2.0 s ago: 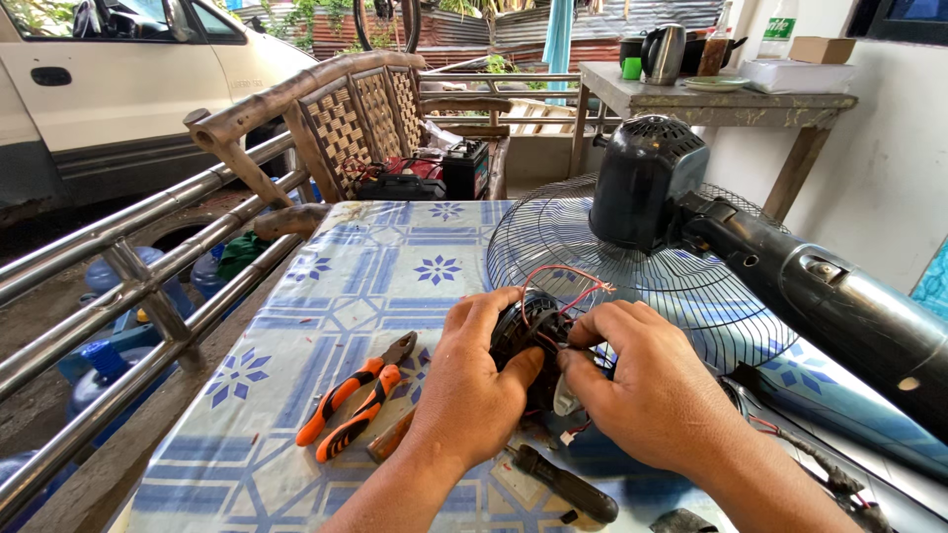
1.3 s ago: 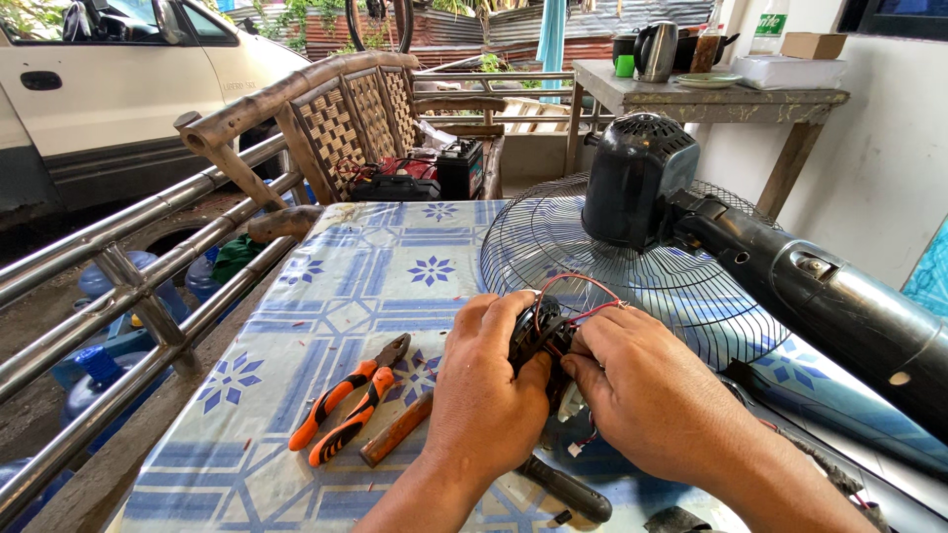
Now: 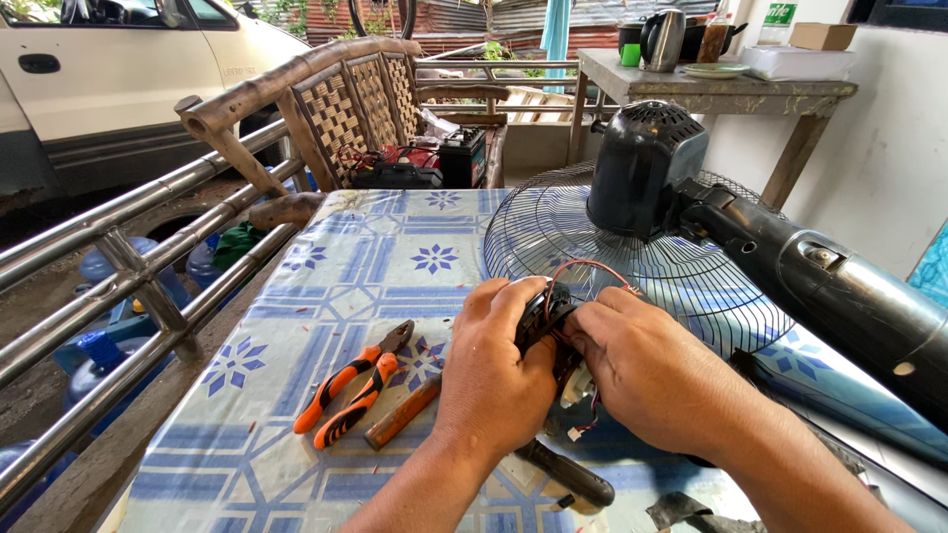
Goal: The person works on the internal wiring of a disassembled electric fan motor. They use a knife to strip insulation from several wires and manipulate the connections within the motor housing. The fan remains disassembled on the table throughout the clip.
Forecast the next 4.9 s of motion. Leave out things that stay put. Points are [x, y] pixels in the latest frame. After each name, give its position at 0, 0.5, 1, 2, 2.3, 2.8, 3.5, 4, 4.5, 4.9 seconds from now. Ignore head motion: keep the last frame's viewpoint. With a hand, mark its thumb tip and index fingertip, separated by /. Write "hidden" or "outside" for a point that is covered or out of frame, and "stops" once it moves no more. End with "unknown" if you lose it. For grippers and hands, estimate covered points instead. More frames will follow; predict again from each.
black motor assembly with white cap and red wires: [552, 338] [552, 346] [539, 351] [552, 346] [558, 346] [560, 340] [553, 333] [534, 334] [561, 337] [567, 336]
left hand: [543, 343]/[535, 282] [549, 340]/[543, 278] [525, 296]/[524, 289] [527, 313]/[521, 300] [534, 329]/[526, 324] [537, 316]/[530, 304] [545, 352]/[537, 272] [528, 337]/[515, 270] [554, 350]/[540, 274] [563, 359]/[552, 280]
right hand: [584, 343]/[586, 344] [581, 356]/[586, 345] [570, 345]/[567, 332] [578, 327]/[583, 306] [583, 318]/[596, 318] [580, 318]/[591, 315] [587, 308]/[597, 309] [625, 297]/[619, 313] [610, 294]/[598, 307] [594, 320]/[590, 314]

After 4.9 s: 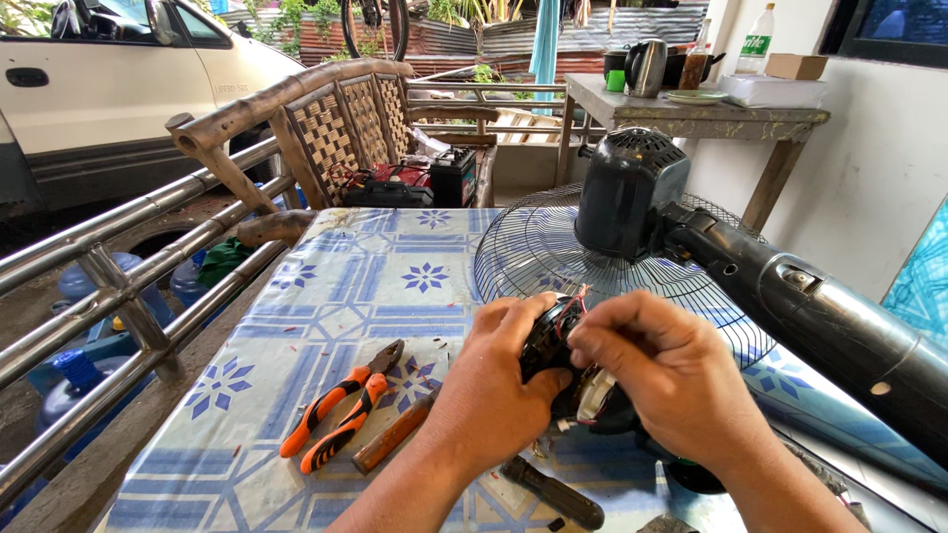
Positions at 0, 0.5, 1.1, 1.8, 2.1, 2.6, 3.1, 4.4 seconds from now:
black motor assembly with white cap and red wires: [560, 355] [549, 356] [572, 369] [561, 373] [560, 376] [549, 369] [542, 364] [555, 358]
left hand: [556, 378]/[544, 300] [559, 375]/[555, 323] [552, 355]/[538, 354] [547, 343]/[535, 342] [547, 351]/[544, 363] [534, 327]/[542, 329] [518, 319]/[516, 320] [526, 318]/[520, 318]
right hand: [585, 340]/[582, 335] [541, 353]/[539, 334] [593, 323]/[587, 303] [576, 356]/[571, 323] [570, 352]/[572, 331] [580, 368]/[556, 312] [561, 358]/[558, 331] [549, 405]/[556, 278]

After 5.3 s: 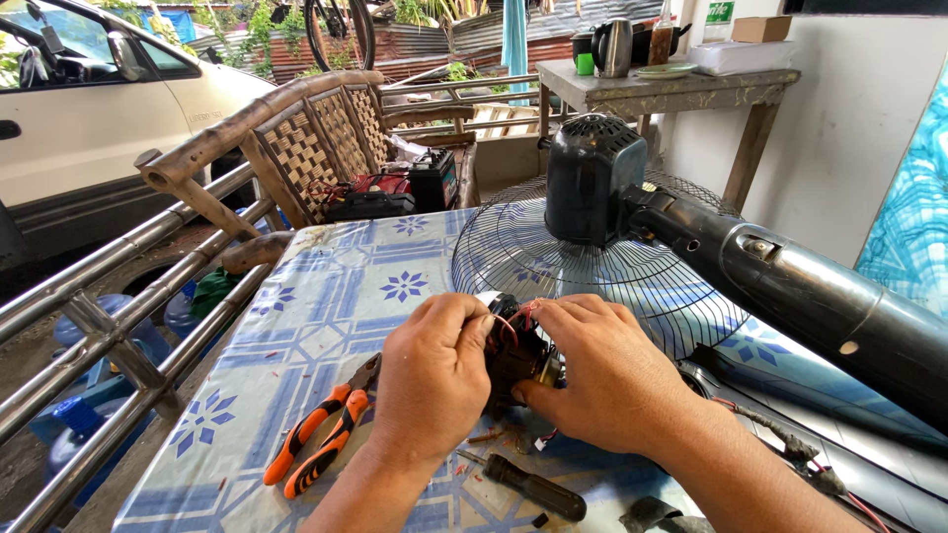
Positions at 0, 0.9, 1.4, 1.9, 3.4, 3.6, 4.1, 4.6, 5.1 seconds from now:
left hand: [487, 316]/[480, 317] [492, 321]/[482, 325] [486, 336]/[479, 331] [485, 331]/[479, 330] [506, 378]/[505, 377] [499, 364]/[506, 355] [506, 358]/[510, 352] [507, 329]/[509, 323] [518, 339]/[518, 335]
right hand: [528, 398]/[524, 309] [526, 400]/[522, 319] [524, 398]/[532, 325] [531, 398]/[533, 320] [528, 388]/[534, 316] [529, 389]/[534, 316] [530, 391]/[532, 316] [530, 400]/[523, 311] [530, 360]/[525, 327]

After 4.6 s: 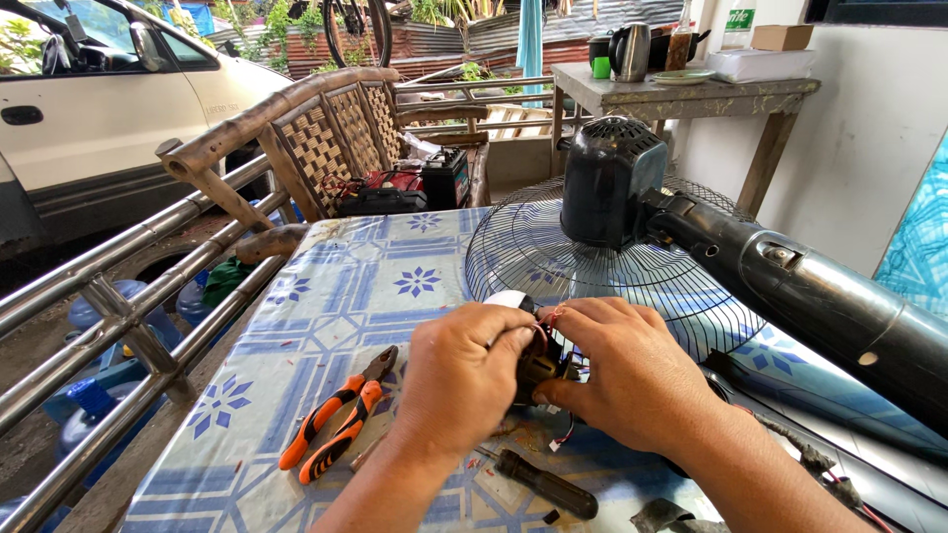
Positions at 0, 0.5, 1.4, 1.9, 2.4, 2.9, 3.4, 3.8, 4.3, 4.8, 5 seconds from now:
black motor assembly with white cap and red wires: [538, 355] [538, 364] [543, 360] [537, 358] [537, 354] [528, 350] [521, 348] [520, 354] [513, 348] stops
left hand: [529, 326]/[530, 320] [539, 336]/[538, 332] [527, 340]/[521, 338] [526, 348]/[529, 342] [529, 357]/[531, 352] [510, 332]/[509, 326] [502, 333]/[501, 323] [491, 334]/[491, 317] [483, 331]/[480, 326] [474, 329]/[469, 324] [481, 331]/[479, 330]
right hand: [547, 397]/[542, 309] [549, 358]/[544, 325] [547, 400]/[542, 311] [552, 397]/[548, 310] [554, 394]/[561, 319] [551, 360]/[563, 333] [541, 356]/[537, 346] [541, 330]/[542, 316] [575, 329]/[565, 306] [554, 315]/[565, 318] [568, 310]/[583, 278]

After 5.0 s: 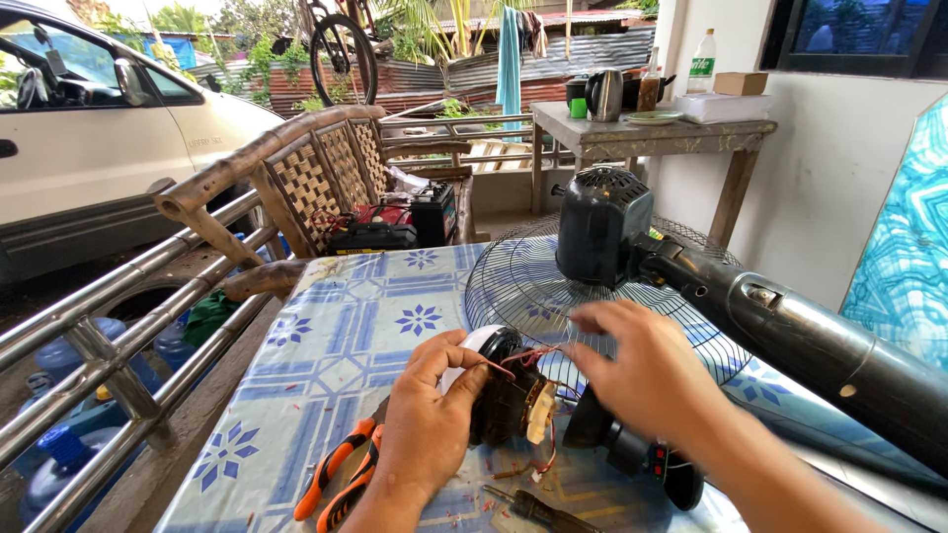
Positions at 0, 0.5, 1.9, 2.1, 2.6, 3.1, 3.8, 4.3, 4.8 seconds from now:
black motor assembly with white cap and red wires: [507, 388] [502, 391] [580, 420] stops
left hand: [482, 369]/[479, 368] [477, 361]/[472, 362] [540, 395]/[533, 390] [539, 388]/[533, 381] [543, 391]/[536, 388] [542, 397]/[537, 392] [540, 395]/[537, 396] [536, 396]/[533, 395] [541, 389]/[537, 386]
right hand: [565, 348]/[577, 316] [513, 455]/[536, 360] [607, 456]/[587, 358] [612, 456]/[587, 360] [606, 460]/[592, 362] [607, 463]/[590, 364] [609, 464]/[596, 370] stops

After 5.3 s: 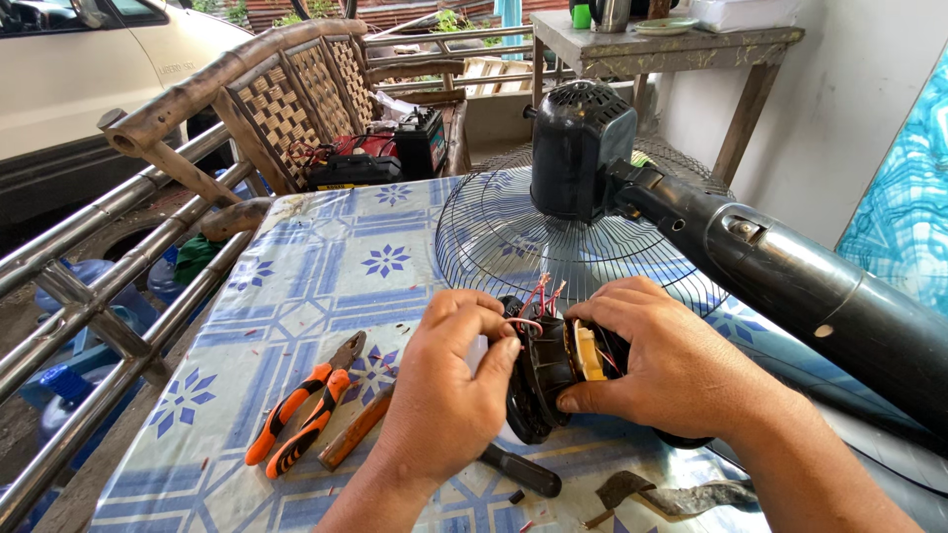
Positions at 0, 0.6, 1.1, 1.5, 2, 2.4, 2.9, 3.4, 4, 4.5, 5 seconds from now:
black motor assembly with white cap and red wires: [545, 370] [547, 369] [544, 370] [548, 368] [528, 377] [530, 377] [528, 353] [526, 351] stops
left hand: [509, 345]/[506, 340] [512, 346]/[509, 340] [508, 348]/[510, 334] [511, 353]/[508, 351] [514, 340]/[509, 345] [522, 338]/[517, 339] [538, 360]/[517, 287] [547, 379]/[519, 293] [542, 378]/[508, 291] [543, 374]/[512, 300] [541, 378]/[511, 307]
right hand: [568, 414]/[570, 323] [564, 415]/[571, 337] [566, 415]/[577, 343] [553, 405]/[560, 314] [544, 372]/[531, 345] [541, 375]/[540, 359] [552, 336]/[560, 333] [548, 347]/[553, 332] [557, 343]/[555, 324] [557, 345]/[553, 323] [545, 345]/[550, 335]

